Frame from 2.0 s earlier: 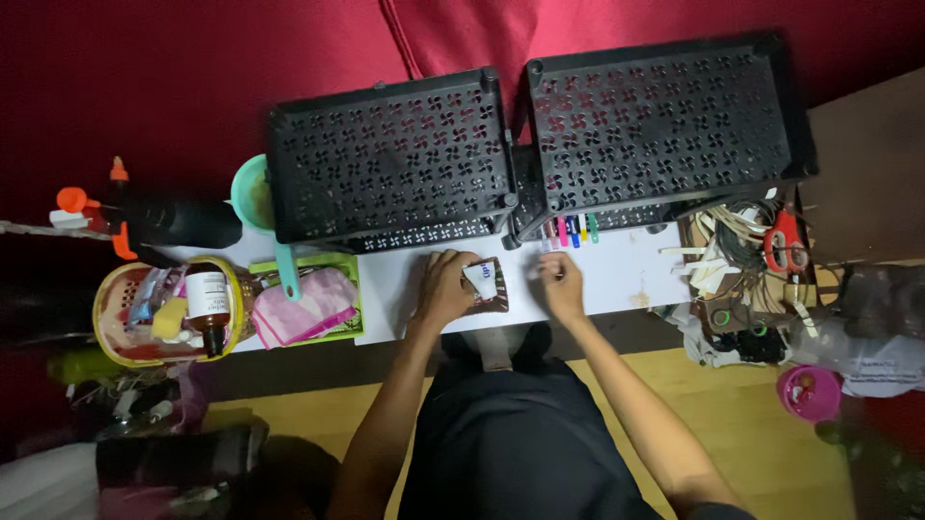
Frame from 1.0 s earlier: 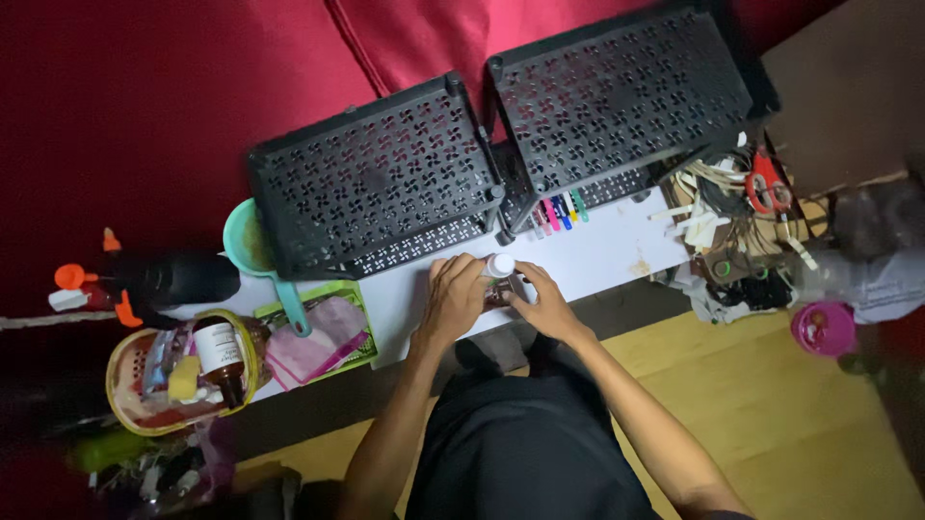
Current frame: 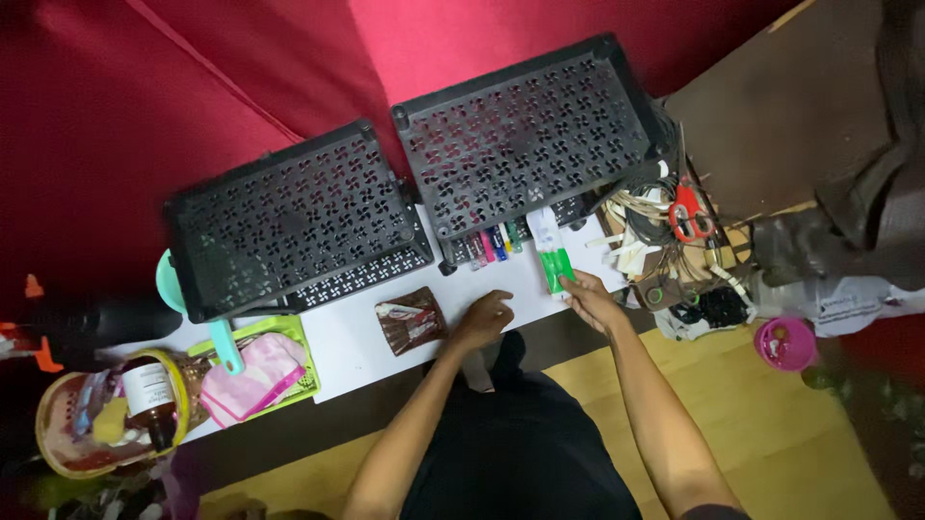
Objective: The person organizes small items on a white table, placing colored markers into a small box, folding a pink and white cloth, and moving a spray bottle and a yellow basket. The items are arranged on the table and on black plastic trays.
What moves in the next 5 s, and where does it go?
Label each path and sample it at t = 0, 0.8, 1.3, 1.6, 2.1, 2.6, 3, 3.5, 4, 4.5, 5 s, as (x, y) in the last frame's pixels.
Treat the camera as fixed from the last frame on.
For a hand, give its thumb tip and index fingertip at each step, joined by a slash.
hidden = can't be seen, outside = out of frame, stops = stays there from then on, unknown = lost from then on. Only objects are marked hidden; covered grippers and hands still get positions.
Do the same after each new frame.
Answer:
green and white toothpaste tube: (549, 248) (545, 227) (544, 232) (545, 229) (548, 218) stops
red and white toothpaste tube: (399, 311) (399, 311) (399, 311) (399, 311) (399, 311) (408, 311) (415, 311) (414, 321) (477, 317) (575, 228) (570, 215)
left hand: (509, 316)/(508, 301) (504, 311)/(504, 298) (504, 312)/(503, 299) (504, 308)/(503, 296) (501, 300)/(500, 288) (407, 308)/(408, 297) (398, 328)/(387, 306) (397, 338)/(388, 326) (447, 320)/(438, 292) (539, 331)/(538, 308) (541, 323)/(537, 304)
right hand: (562, 280)/(555, 274) (555, 236)/(550, 233) (554, 242)/(553, 235) (555, 240)/(558, 233) (560, 244)/(564, 236) (488, 292)/(482, 280) (431, 337)/(428, 323) (429, 346)/(423, 318) (497, 341)/(494, 335) (589, 257)/(587, 249) (588, 226)/(583, 221)

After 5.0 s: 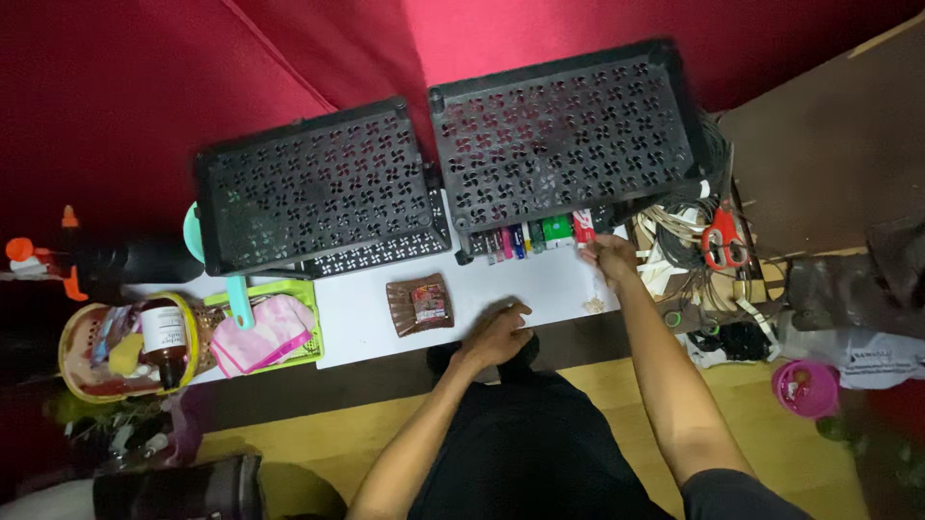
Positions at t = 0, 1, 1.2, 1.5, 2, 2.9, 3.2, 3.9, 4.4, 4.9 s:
brown slotted plastic holder: (419, 305) (419, 305) (425, 303) (427, 304) (455, 308) (590, 289) (610, 277) (627, 279) stops
left hand: (528, 333)/(527, 313) (447, 289)/(450, 282) (409, 298)/(402, 281) (393, 309)/(384, 302) (424, 333)/(421, 311) (571, 320)/(567, 289) (591, 315)/(589, 283) (607, 312)/(606, 283) (567, 308)/(547, 273) (485, 323)/(476, 296)
right hand: (597, 239)/(593, 233) (573, 255)/(573, 257) (525, 284)/(520, 285) (463, 316)/(461, 313) (479, 328)/(481, 320) (629, 303)/(626, 294) (655, 295)/(650, 285) (671, 300)/(666, 287) (639, 300)/(641, 281) (526, 320)/(521, 300)

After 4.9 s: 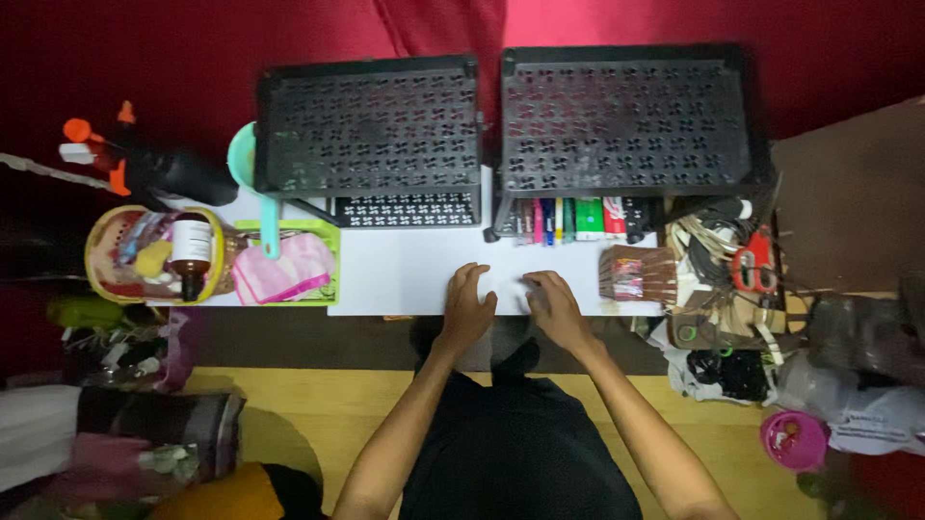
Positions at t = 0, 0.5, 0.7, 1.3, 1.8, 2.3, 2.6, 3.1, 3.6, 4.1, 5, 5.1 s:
lime green plastic basket: (286, 263) (286, 263) (286, 263) (286, 263) (286, 263) (301, 269) (305, 271) (324, 278) (379, 286) (471, 296) (539, 285) (539, 286)
pink and white cloth: (283, 270) (283, 270) (283, 270) (283, 270) (283, 270) (283, 270) (285, 276) (302, 285) (359, 292) (456, 304) (530, 290) (531, 291)
left hand: (489, 296)/(485, 267) (408, 291)/(406, 266) (386, 293)/(383, 267) (351, 294)/(343, 270) (305, 298)/(293, 281) (285, 297)/(233, 296) (273, 296)/(240, 284) (288, 312)/(276, 297) (329, 316)/(327, 303) (426, 320)/(422, 306) (501, 315)/(487, 298) (503, 310)/(487, 291)
right hand: (530, 297)/(528, 277) (440, 289)/(436, 273) (418, 294)/(415, 277) (394, 297)/(390, 282) (365, 300)/(361, 290) (345, 289)/(358, 265) (330, 284)/(352, 269) (348, 295)/(356, 286) (405, 306)/(412, 294) (499, 321)/(505, 309) (567, 312)/(577, 303) (568, 313)/(579, 304)

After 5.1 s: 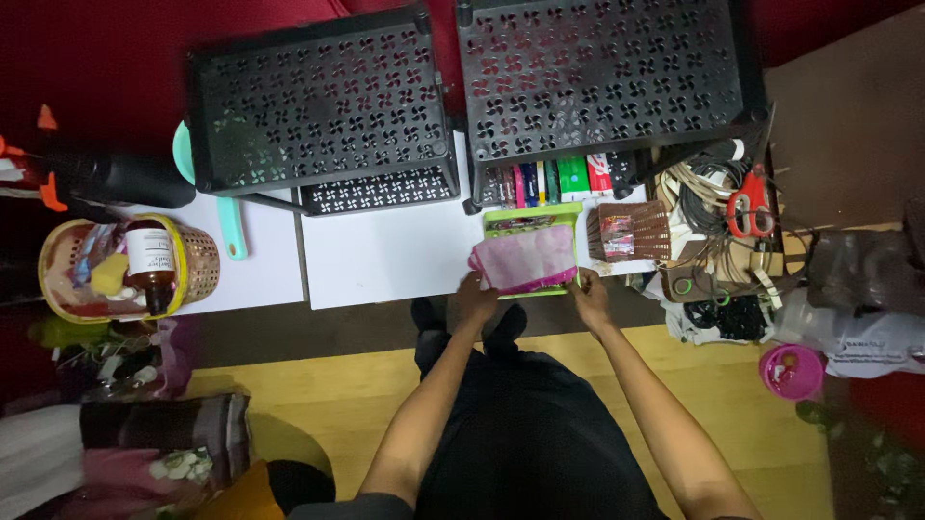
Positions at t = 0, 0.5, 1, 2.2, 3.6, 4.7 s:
pink and white cloth: (523, 259) (527, 254) (529, 255) (519, 260) (521, 288) (528, 302)
left hand: (496, 281)/(478, 262) (495, 279)/(481, 275) (507, 268)/(502, 258) (477, 268)/(495, 243) (463, 267)/(447, 217) (552, 290)/(573, 249)
right hand: (564, 277)/(574, 267) (562, 282)/(585, 257) (579, 264)/(575, 257) (575, 285)/(576, 266) (617, 254)/(592, 225) (632, 265)/(607, 228)

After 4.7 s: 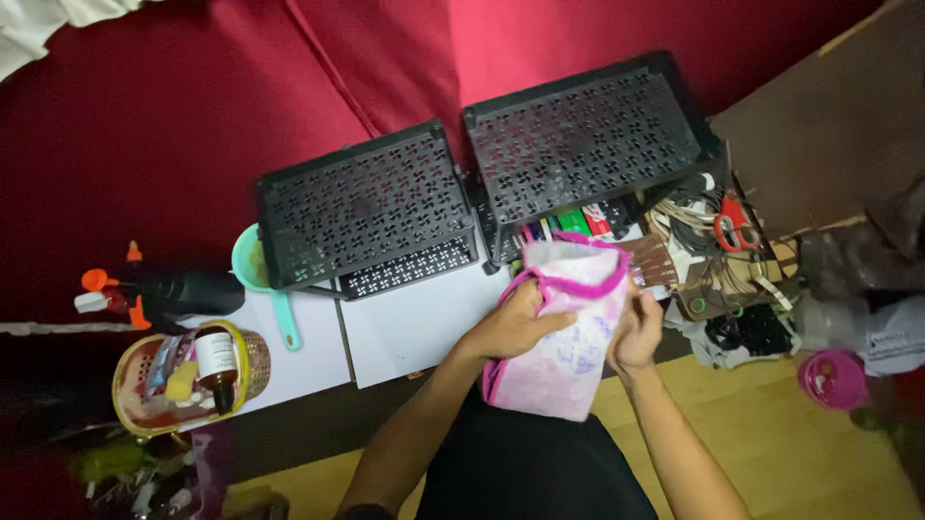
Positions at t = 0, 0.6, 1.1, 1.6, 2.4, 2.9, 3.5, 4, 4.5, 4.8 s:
pink and white cloth: (561, 326) (572, 316) (632, 321) (578, 300) (620, 276) (577, 267) (602, 264) (609, 269) (660, 281) (659, 269)
left hand: (575, 320)/(586, 282) (536, 285)/(538, 250) (573, 312)/(541, 244) (550, 295)/(551, 263) (605, 379)/(582, 244) (547, 263)/(563, 253) (512, 259)/(545, 226) (543, 270)/(508, 220) (575, 293)/(574, 249) (585, 282)/(584, 234)
right hand: (641, 290)/(611, 261) (645, 298)/(607, 272) (682, 288)/(643, 254) (602, 282)/(617, 242) (619, 257)/(623, 230) (675, 235)/(675, 206) (671, 252)/(636, 239) (688, 249)/(660, 235) (733, 284)/(749, 218) (686, 312)/(748, 228)

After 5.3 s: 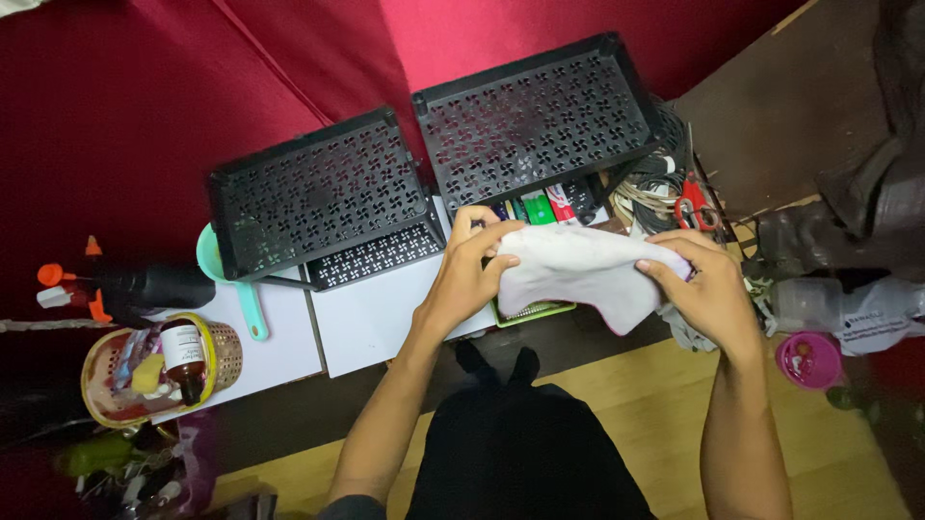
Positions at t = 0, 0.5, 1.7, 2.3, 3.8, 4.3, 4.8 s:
pink and white cloth: (585, 270) (580, 272) (559, 268) (541, 289) (545, 201) (547, 201) (561, 238)
left hand: (513, 263)/(521, 226) (511, 255)/(509, 235) (516, 241)/(504, 208) (540, 258)/(547, 228) (526, 242)/(440, 146) (519, 236)/(514, 198) (517, 230)/(505, 185)
right hand: (642, 265)/(647, 247) (636, 269)/(649, 235) (619, 245)/(615, 228) (578, 292)/(558, 243) (579, 253)/(590, 166) (594, 239)/(590, 199) (604, 222)/(620, 198)

